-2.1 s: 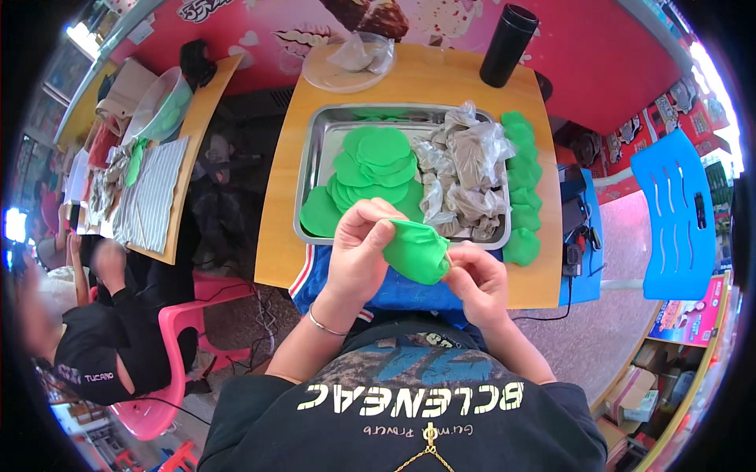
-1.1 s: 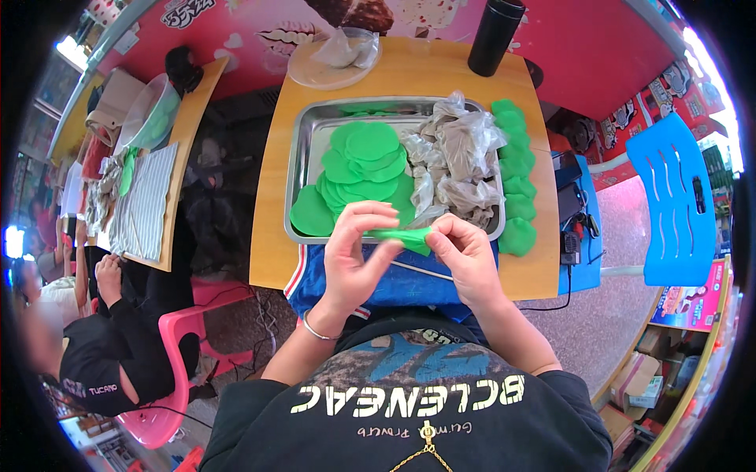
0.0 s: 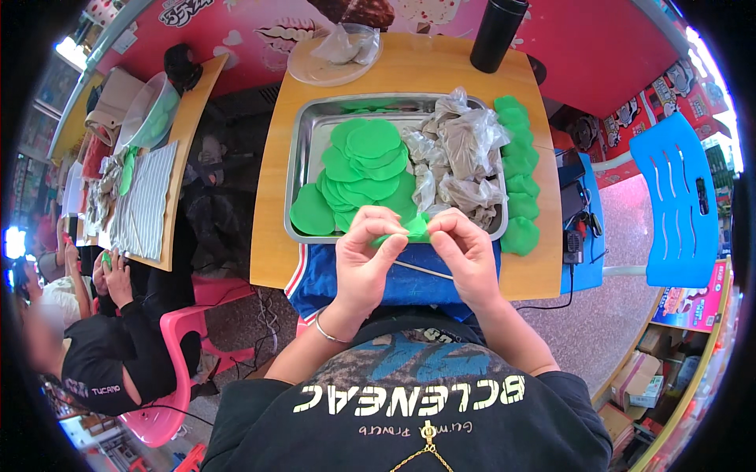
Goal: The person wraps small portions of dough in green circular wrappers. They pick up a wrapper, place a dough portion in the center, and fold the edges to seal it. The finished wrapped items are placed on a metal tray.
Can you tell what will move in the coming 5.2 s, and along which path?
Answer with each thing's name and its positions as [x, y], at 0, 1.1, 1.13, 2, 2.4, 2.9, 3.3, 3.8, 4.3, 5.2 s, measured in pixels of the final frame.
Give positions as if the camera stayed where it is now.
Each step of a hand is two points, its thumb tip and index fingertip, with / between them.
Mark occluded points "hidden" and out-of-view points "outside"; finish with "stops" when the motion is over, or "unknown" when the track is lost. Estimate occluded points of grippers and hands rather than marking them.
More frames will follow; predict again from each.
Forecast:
green round wrapper pouch: [413, 229] [409, 262] [412, 264] [413, 275] [403, 275] [409, 283] [400, 280] [385, 274] [399, 249] [409, 250]
small plastic bag of brown filling: [469, 194] [469, 209] [465, 218] [452, 231] [455, 240] [452, 239] [442, 248] [454, 236] [464, 226] [445, 229]
left hand: [407, 240]/[402, 236] [428, 235]/[428, 217] [435, 238]/[435, 216] [439, 239]/[427, 220] [420, 222]/[424, 220] [435, 252]/[428, 243] [419, 249]/[412, 235] [382, 250]/[383, 243] [389, 234]/[387, 229] [407, 233]/[400, 230]
right hand: [428, 240]/[432, 238] [476, 210]/[484, 202] [471, 215]/[480, 207] [466, 217]/[463, 200] [461, 225]/[469, 190] [453, 227]/[457, 205] [439, 247]/[444, 242] [452, 232]/[444, 207] [447, 234]/[455, 220] [428, 241]/[438, 232]

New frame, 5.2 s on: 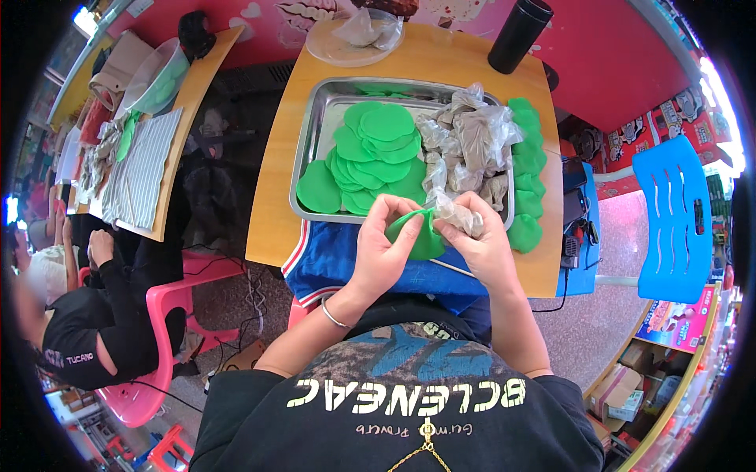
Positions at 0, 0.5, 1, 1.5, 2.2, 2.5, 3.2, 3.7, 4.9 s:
green round wrapper pouch: [419, 234] [415, 228] [410, 219] [419, 221] [417, 212] [415, 212] [418, 228] [422, 235] [421, 238]
small plastic bag of brown filling: [458, 215] [451, 223] [458, 203] [461, 208] [468, 208] [465, 213] [454, 224] [454, 226] [449, 230]
left hand: [419, 216]/[412, 213] [413, 208]/[422, 205] [418, 216]/[412, 214] [419, 211]/[411, 209] [419, 211]/[419, 208] [419, 212]/[419, 209] [419, 218]/[428, 216] [430, 229]/[438, 220] [434, 223]/[430, 225]
right hand: [438, 226]/[449, 219] [438, 230]/[438, 220] [441, 220]/[450, 203] [443, 210]/[453, 201] [448, 204]/[466, 203] [446, 211]/[456, 195] [445, 231]/[439, 227] [440, 228]/[447, 217] [439, 234]/[442, 212]

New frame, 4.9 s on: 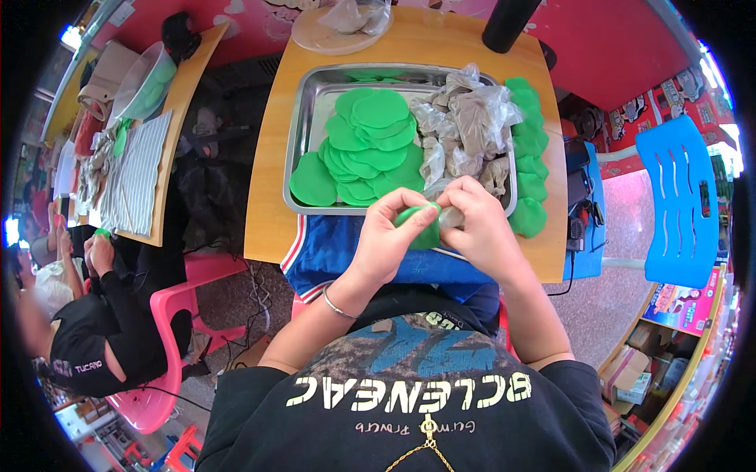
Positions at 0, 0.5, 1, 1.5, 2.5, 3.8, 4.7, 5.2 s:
green round wrapper pouch: [421, 228] [416, 216] [420, 218] [422, 231] [410, 209] [412, 230] [421, 200] [431, 206]
small plastic bag of brown filling: [450, 218] [458, 208] [458, 208] [452, 224] [452, 212] hidden [460, 201] [461, 211]
left hand: [434, 212]/[429, 213] [436, 226]/[435, 197] [449, 234]/[433, 196] [422, 207]/[424, 210] [435, 229]/[421, 189] [419, 204]/[420, 203] [431, 210]/[431, 183] [436, 224]/[420, 202]
right hand: [440, 222]/[441, 200] [448, 211]/[443, 192] [441, 219]/[455, 201] [442, 230]/[440, 213] [435, 216]/[458, 206] [435, 232]/[436, 222] [452, 208]/[461, 190] [450, 213]/[466, 205]

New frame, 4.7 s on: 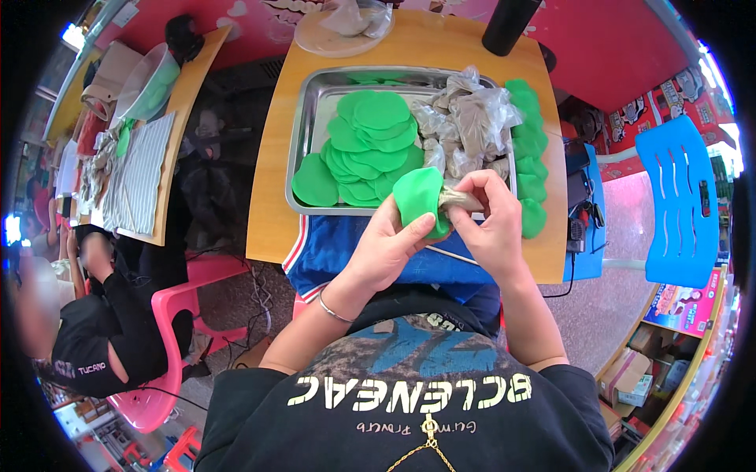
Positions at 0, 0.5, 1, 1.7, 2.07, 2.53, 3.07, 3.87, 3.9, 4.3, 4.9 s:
green round wrapper pouch: [421, 199] [431, 206] [415, 221] [411, 213] [416, 201] [416, 200] [420, 210] [414, 216] [412, 215] [413, 216] [420, 217]
small plastic bag of brown filling: [459, 201] [461, 210] [451, 219] hidden hidden hidden hidden hidden hidden hidden hidden
left hand: [430, 210]/[431, 183] [436, 224]/[420, 201] [418, 208]/[422, 210] [409, 200]/[416, 194] [415, 200]/[430, 185] [413, 203]/[430, 184] [411, 201]/[425, 189] [408, 201]/[424, 186] [407, 202]/[424, 185] [413, 210]/[433, 188] [426, 204]/[445, 199]
right hand: [452, 207]/[460, 190] [450, 212]/[466, 205] [445, 223]/[460, 206] [430, 227]/[439, 211] [426, 234]/[428, 208] [428, 237]/[435, 221] [437, 242]/[453, 223] [430, 232]/[435, 213] [428, 233]/[431, 213] [427, 235]/[425, 216] [436, 233]/[437, 224]

